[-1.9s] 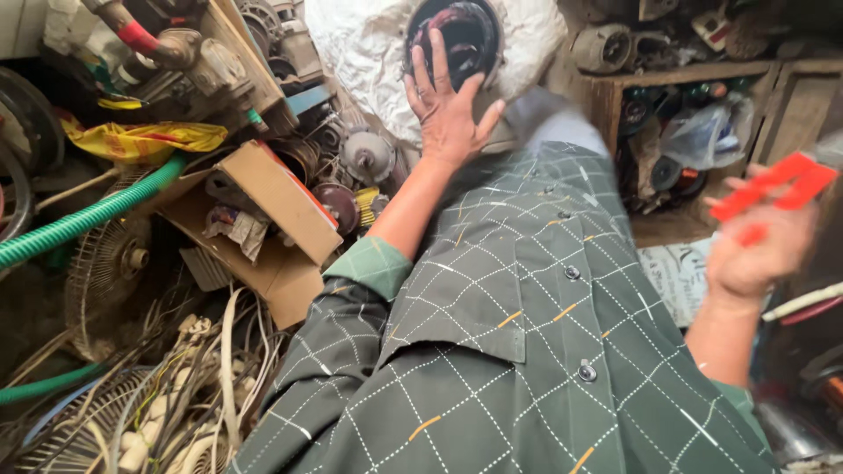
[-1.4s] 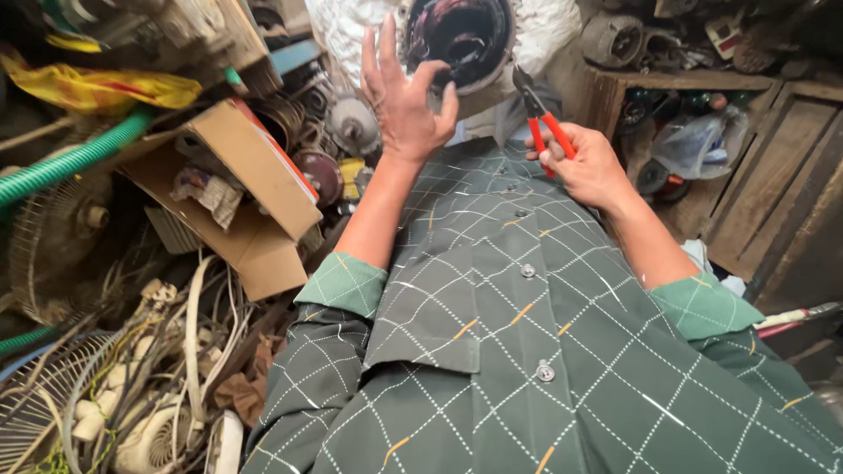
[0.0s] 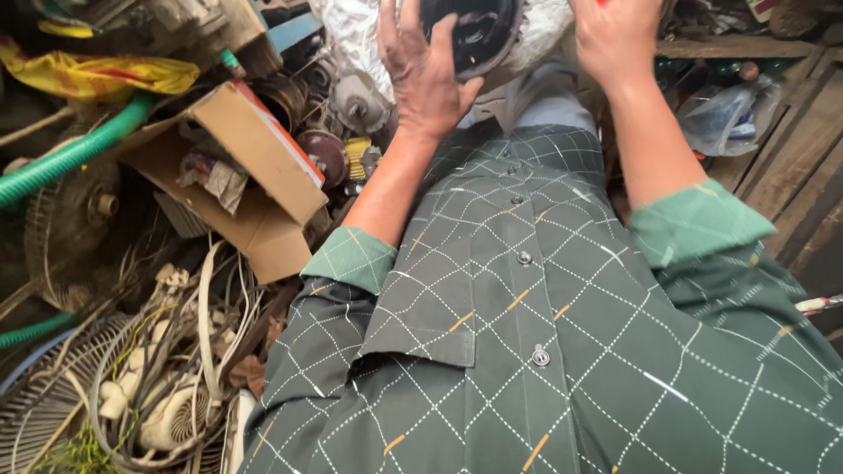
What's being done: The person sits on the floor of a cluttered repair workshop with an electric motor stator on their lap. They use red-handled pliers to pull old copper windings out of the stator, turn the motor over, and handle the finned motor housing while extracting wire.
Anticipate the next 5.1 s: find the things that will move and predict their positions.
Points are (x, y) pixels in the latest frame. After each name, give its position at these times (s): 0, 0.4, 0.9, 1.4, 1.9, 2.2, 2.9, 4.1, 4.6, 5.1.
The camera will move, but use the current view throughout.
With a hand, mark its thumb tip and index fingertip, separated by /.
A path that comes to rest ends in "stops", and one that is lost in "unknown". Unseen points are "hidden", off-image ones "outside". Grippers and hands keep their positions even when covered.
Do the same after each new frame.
red-handled pliers: (602, 3) (583, 67) (552, 80) (537, 93) (510, 87) (512, 79) (516, 74) (501, 80) (501, 67) (503, 66)
round motor stator with copper windings: (472, 26) (469, 19) (477, 26) (473, 31) (475, 25) (484, 21) (491, 11) (473, 12) (466, 3) (468, 12)
left hand: (481, 79)/(449, 19) (476, 61)/(459, 33) (480, 48)/(469, 34) (475, 43)/(466, 30) (467, 41)/(464, 28) (475, 44)/(470, 25) (483, 40)/(478, 18) (465, 47)/(456, 27) (461, 58)/(451, 23) (463, 56)/(451, 23)
right hand: outside (573, 104)/(583, 96) (548, 119)/(541, 109) (543, 140)/(525, 113) (545, 138)/(505, 101) (545, 116)/(503, 91) (526, 98)/(516, 100) (506, 86)/(498, 116) (509, 68)/(506, 102) (513, 65)/(515, 100)

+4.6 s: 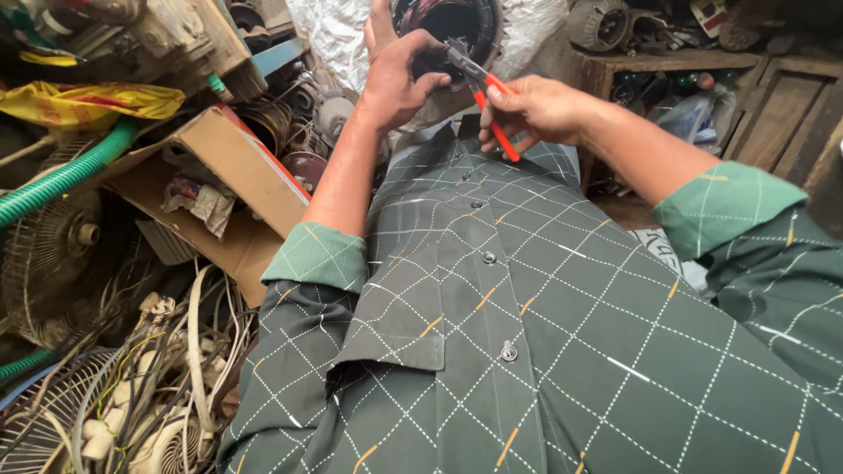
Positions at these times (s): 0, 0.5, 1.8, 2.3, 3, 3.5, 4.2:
red-handled pliers: (483, 90) (485, 88) (534, 28) outside (513, 58) (483, 81) (489, 71)
round motor stator with copper windings: (448, 32) (450, 40) (444, 5) (432, 1) (439, 10) (449, 17) (457, 17)
left hand: (445, 82)/(435, 49) (447, 80)/(434, 50) (463, 22)/(439, 11) (420, 18)/outside (441, 27)/(431, 23) (445, 68)/(431, 28) (456, 62)/(433, 31)
right hand: (491, 90)/(490, 122) (495, 87)/(498, 119) (523, 57)/(535, 53) (444, 16)/outside (519, 88)/(520, 88) (515, 123)/(476, 91) (507, 94)/(488, 81)

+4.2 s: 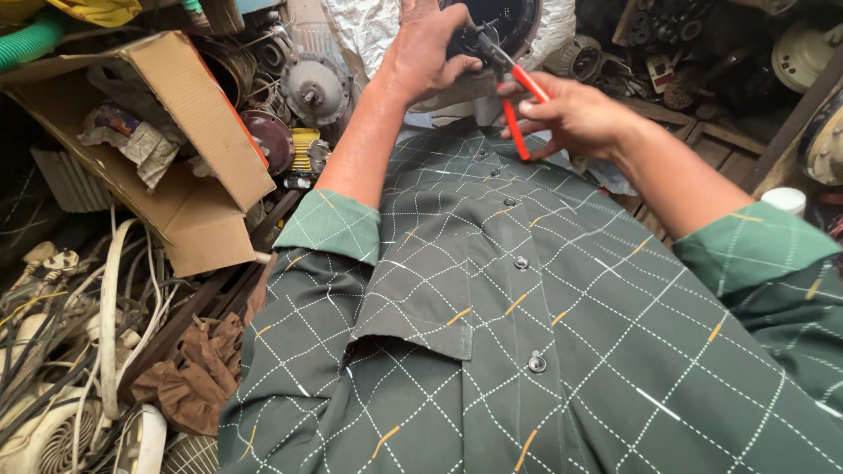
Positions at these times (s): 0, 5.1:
right hand: (523, 107)/(503, 91) (552, 107)/(524, 100)

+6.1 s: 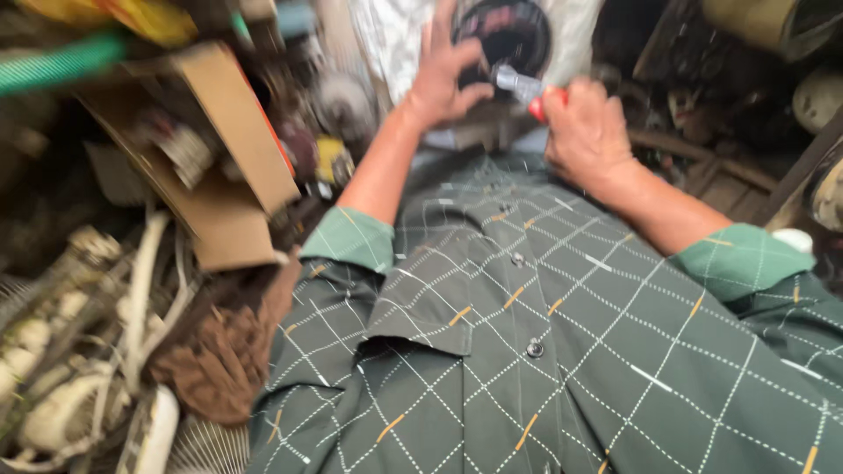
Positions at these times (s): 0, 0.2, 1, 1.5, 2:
red-handled pliers: (533, 95) (529, 90) (525, 84) (553, 32) (549, 5)
left hand: (490, 93)/(480, 66) (493, 81)/(481, 59) (500, 70)/(491, 46) (491, 46)/(491, 15) (486, 44)/(491, 9)
right hand: (559, 125)/(553, 107) (528, 120)/(524, 123) (544, 112)/(535, 98) (523, 72)/(555, 36) (520, 17)/outside

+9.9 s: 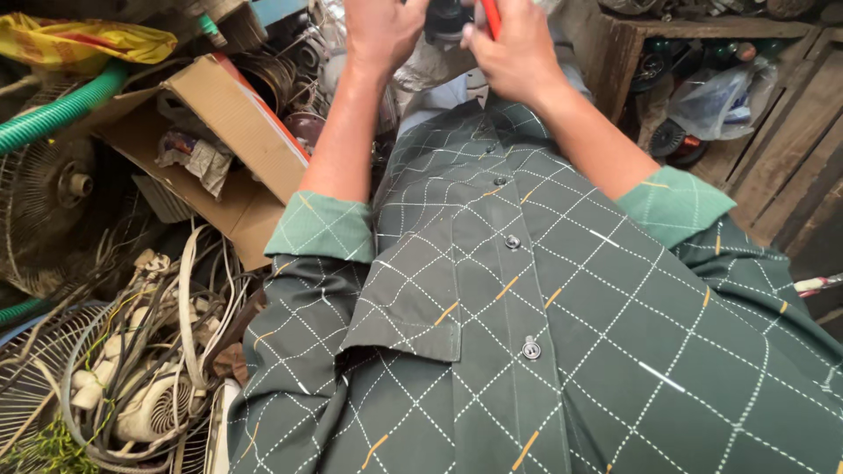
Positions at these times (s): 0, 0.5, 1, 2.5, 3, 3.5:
red-handled pliers: (491, 16) (516, 0) outside hidden hidden hidden
round motor stator with copper windings: (447, 18) (459, 12) (473, 4) (457, 15) (468, 17) (479, 20)

